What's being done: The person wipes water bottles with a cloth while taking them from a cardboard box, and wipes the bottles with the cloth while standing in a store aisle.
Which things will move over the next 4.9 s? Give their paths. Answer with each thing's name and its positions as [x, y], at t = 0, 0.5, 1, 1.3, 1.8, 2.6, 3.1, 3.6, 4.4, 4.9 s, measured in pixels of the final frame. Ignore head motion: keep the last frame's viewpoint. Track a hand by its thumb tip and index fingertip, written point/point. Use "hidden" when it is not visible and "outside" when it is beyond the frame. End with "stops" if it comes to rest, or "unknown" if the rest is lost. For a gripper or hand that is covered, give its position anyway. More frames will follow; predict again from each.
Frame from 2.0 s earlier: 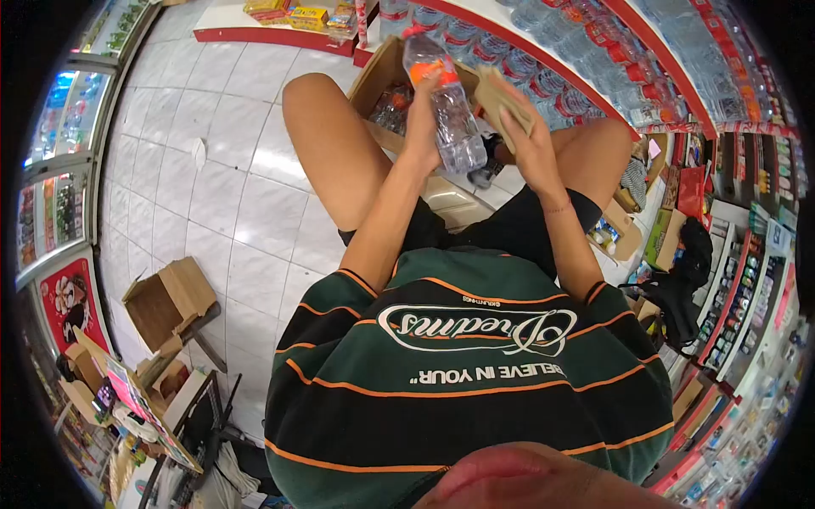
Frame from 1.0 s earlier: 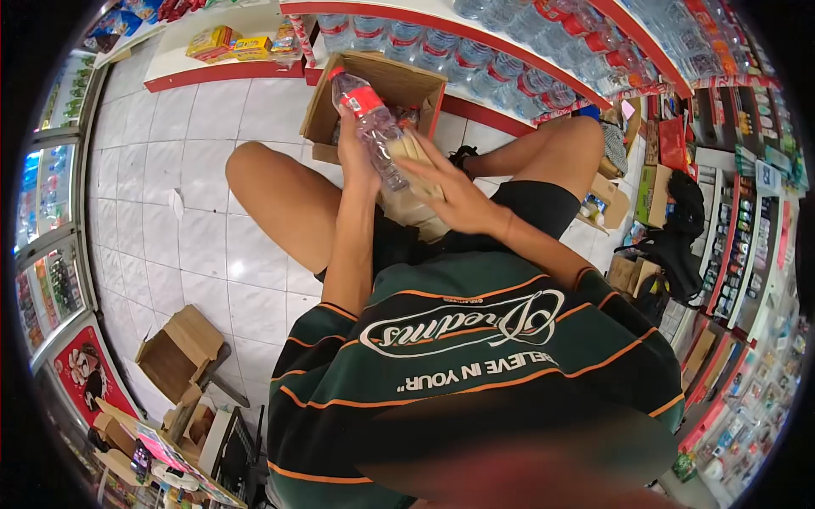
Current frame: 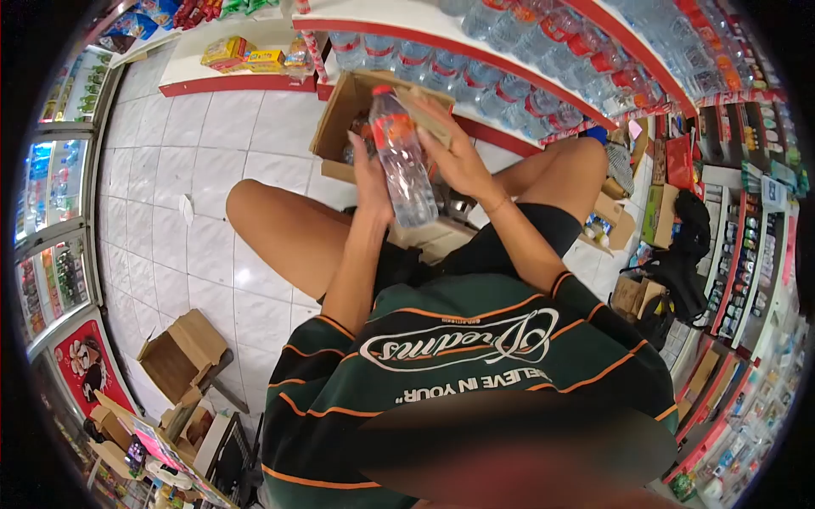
clear water bottle with red cap and label: [402, 158] [378, 143] [355, 155] [386, 126] [435, 6] hidden hidden hidden hidden [451, 16]
folded beige cloth: [427, 117] [439, 152] [422, 183] [422, 126] [455, 49] [459, 36] [418, 84] [391, 118] [390, 140] [407, 99]
left hand: [350, 133]/[406, 130] [337, 122]/[374, 118] [319, 134]/[349, 125] [375, 107]/[388, 114] [457, 7]/[436, 2] outside [423, 14]/[412, 18] [367, 123]/[365, 132] [359, 115]/[359, 120] [347, 81]/[366, 93]
right hand: [420, 134]/[408, 102] [440, 173]/[430, 138] [418, 195]/[398, 168] [416, 148]/[405, 111] [448, 52]/[448, 38] [457, 29]/[469, 18] [423, 73]/[425, 72] [399, 118]/[405, 107] [378, 141]/[387, 142] [398, 91]/[398, 93]

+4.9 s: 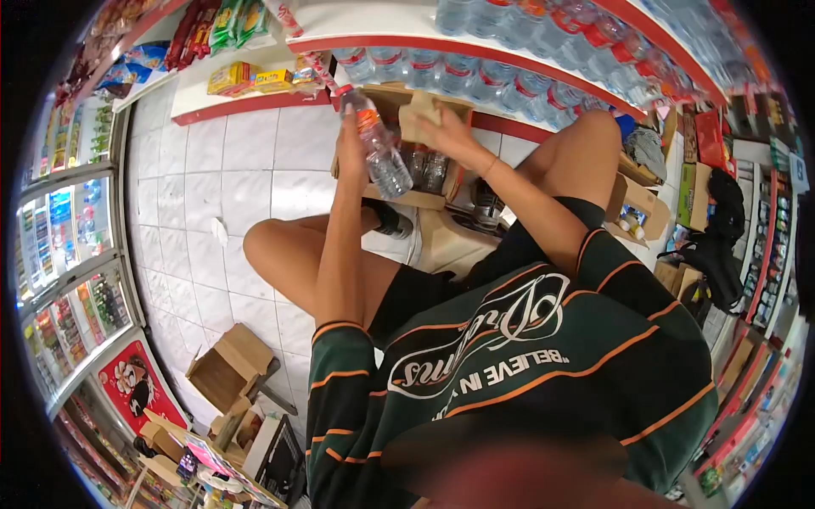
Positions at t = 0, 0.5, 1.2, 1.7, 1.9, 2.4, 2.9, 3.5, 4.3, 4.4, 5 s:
clear water bottle with red cap and label: [376, 143] [378, 168] [386, 172] [380, 173] [382, 179] [399, 178] [403, 180] [399, 164] [424, 170] [440, 182] [429, 172]
folded beige cloth: [419, 120] [404, 210] [419, 231] [403, 218] [461, 205] [468, 227] [443, 214] [435, 217] [484, 181] [492, 144] [494, 156]
left hand: [352, 110]/[376, 118] [333, 153]/[374, 140] [341, 151]/[379, 140] [333, 158]/[372, 142] [332, 147]/[364, 139] [354, 148]/[382, 134] [368, 146]/[398, 134] [357, 142]/[394, 129] [382, 140]/[428, 140] [397, 145]/[446, 145] [393, 141]/[429, 138]
right hand: [407, 116]/[409, 112] [413, 221]/[378, 198] [443, 251]/[403, 221] [432, 239]/[384, 215] [456, 215]/[442, 180] [463, 241]/[446, 206] [442, 231]/[425, 194] [440, 237]/[418, 208] [478, 195]/[471, 157] [478, 157]/[476, 118] [482, 168]/[478, 132]

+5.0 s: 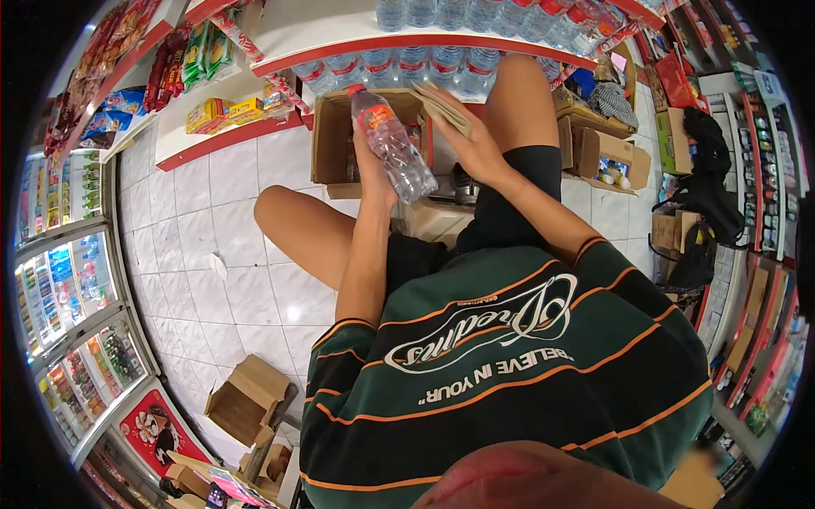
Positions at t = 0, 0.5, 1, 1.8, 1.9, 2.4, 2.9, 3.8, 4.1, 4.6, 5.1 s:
clear water bottle with red cap and label: [392, 145] [377, 138] [367, 142] [382, 144] [381, 143] [402, 148] [382, 147] [363, 145] [379, 146] [411, 164] [387, 143]
folded beige cloth: [442, 109] [441, 150] [409, 174] [409, 124] [390, 128] [413, 112] [424, 114] [419, 151] [386, 136] [395, 124] [422, 85]
left hand: [354, 122]/[387, 116] [342, 117]/[374, 115] [339, 121]/[367, 117] [347, 120]/[370, 112] [347, 120]/[371, 113] [367, 118]/[397, 112] [342, 120]/[379, 117] [317, 128]/[352, 117] [343, 125]/[367, 108] [362, 134]/[391, 118] [350, 117]/[386, 109]
right hand: [432, 121]/[424, 93] [441, 155]/[435, 116] [414, 190]/[394, 159] [407, 143]/[388, 108] [389, 149]/[370, 111] [412, 129]/[405, 90] [410, 129]/[399, 94] [415, 177]/[393, 149] [394, 163]/[368, 133] [413, 146]/[390, 101] [430, 88]/[428, 78]

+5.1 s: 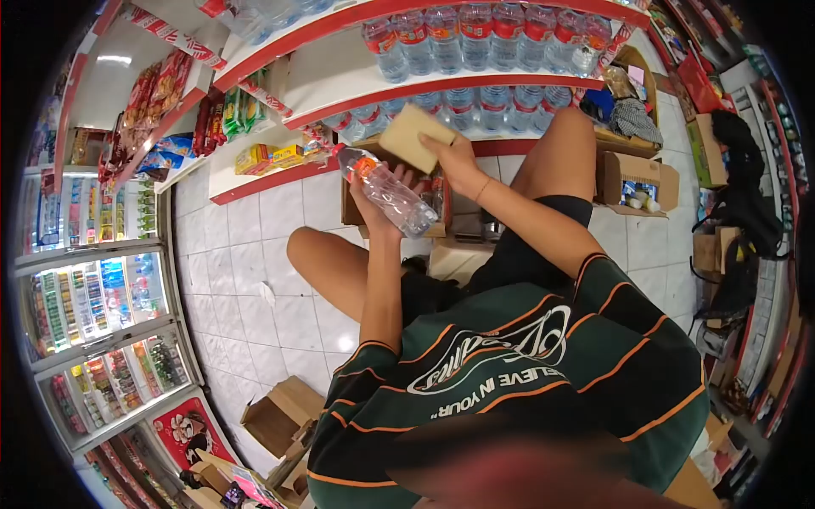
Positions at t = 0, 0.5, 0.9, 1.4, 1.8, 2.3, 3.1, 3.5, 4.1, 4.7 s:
clear water bottle with red cap and label: [387, 192] [390, 161] [419, 148] [419, 161] [437, 156] [426, 176] [434, 177] [442, 183] [445, 169] [441, 149]
folded beige cloth: [416, 136] [404, 144] [383, 161] [355, 134] [417, 168] [397, 153] [432, 185] [428, 156] [419, 143] [420, 169]
left hand: [350, 173]/[386, 161] [366, 150]/[386, 140] [375, 154]/[368, 148] [353, 128]/[354, 124] [419, 173]/[420, 166] [411, 152]/[406, 156] [434, 192]/[429, 164] [430, 161]/[414, 140] [429, 147]/[415, 132] [430, 171]/[431, 172]
right hand: [422, 138]/[422, 128] [399, 186]/[415, 142] [419, 152]/[412, 147] [426, 157]/[410, 165] [445, 135]/[426, 149] [427, 158]/[413, 172] [436, 162]/[421, 174] [441, 158]/[423, 173] [446, 144]/[427, 156] [443, 134]/[433, 150]

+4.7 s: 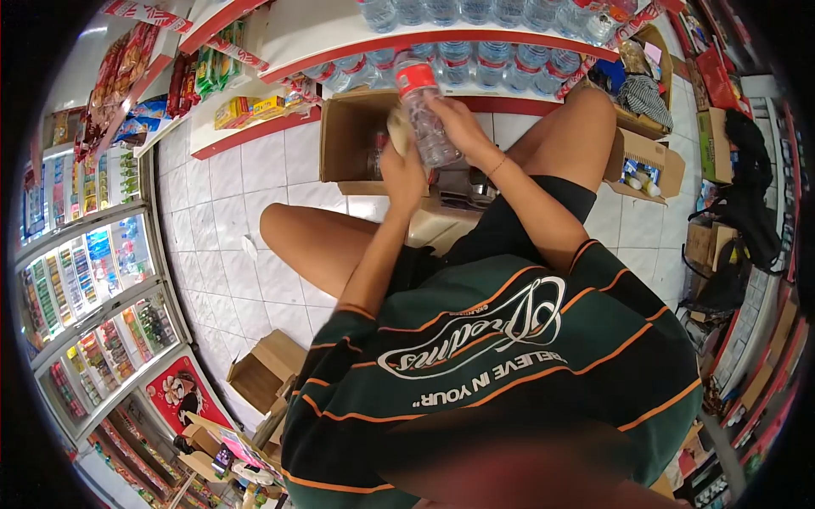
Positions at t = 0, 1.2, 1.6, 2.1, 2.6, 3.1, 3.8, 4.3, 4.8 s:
clear water bottle with red cap and label: [424, 109] [419, 111] [398, 132] [415, 122] [428, 121] [435, 130] [414, 150] [431, 121] [428, 120]
folded beige cloth: [400, 131] [399, 133] [351, 112] [360, 124] [380, 144] [380, 140] [375, 113] [369, 152] [402, 166]
left hand: [410, 134]/[413, 134] [407, 135]/[402, 125] [364, 105]/[371, 103] [337, 116]/[354, 107] [359, 137]/[376, 129] [367, 132]/[379, 126] [377, 116]/[366, 95] [357, 144]/[368, 133] [392, 162]/[398, 152]
right hand: [427, 93]/[416, 110] [422, 97]/[410, 111] [411, 113]/[389, 121] [408, 125]/[401, 115] [423, 106]/[416, 107] [433, 111]/[420, 126] [418, 124]/[398, 139] [439, 99]/[420, 113] [432, 96]/[412, 112]

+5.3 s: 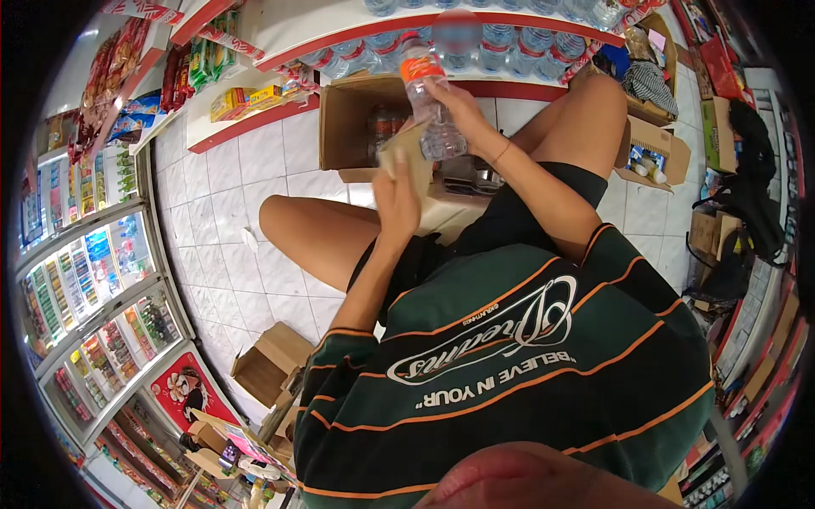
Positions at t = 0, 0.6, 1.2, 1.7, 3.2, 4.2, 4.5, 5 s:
clear water bottle with red cap and label: [432, 104] [431, 104] [446, 96] [433, 113] [425, 118] [387, 143] stops
folded beige cloth: [406, 155] [403, 124] [423, 136] [417, 137] [374, 124] [409, 115] [398, 113] [383, 74]
left hand: [402, 150]/[408, 139] [399, 122]/[405, 116] [415, 134]/[418, 121] [414, 139]/[418, 120] [366, 119]/[383, 114] [347, 122]/[384, 113] [361, 122]/[382, 118] [355, 120]/[390, 114]
right hand: [429, 83]/[416, 91] [435, 68]/[415, 82] [453, 64]/[430, 82] [436, 83]/[419, 94] [424, 100]/[414, 103] [408, 110]/[403, 102] [394, 121]/[397, 87] [378, 94]/[376, 57]

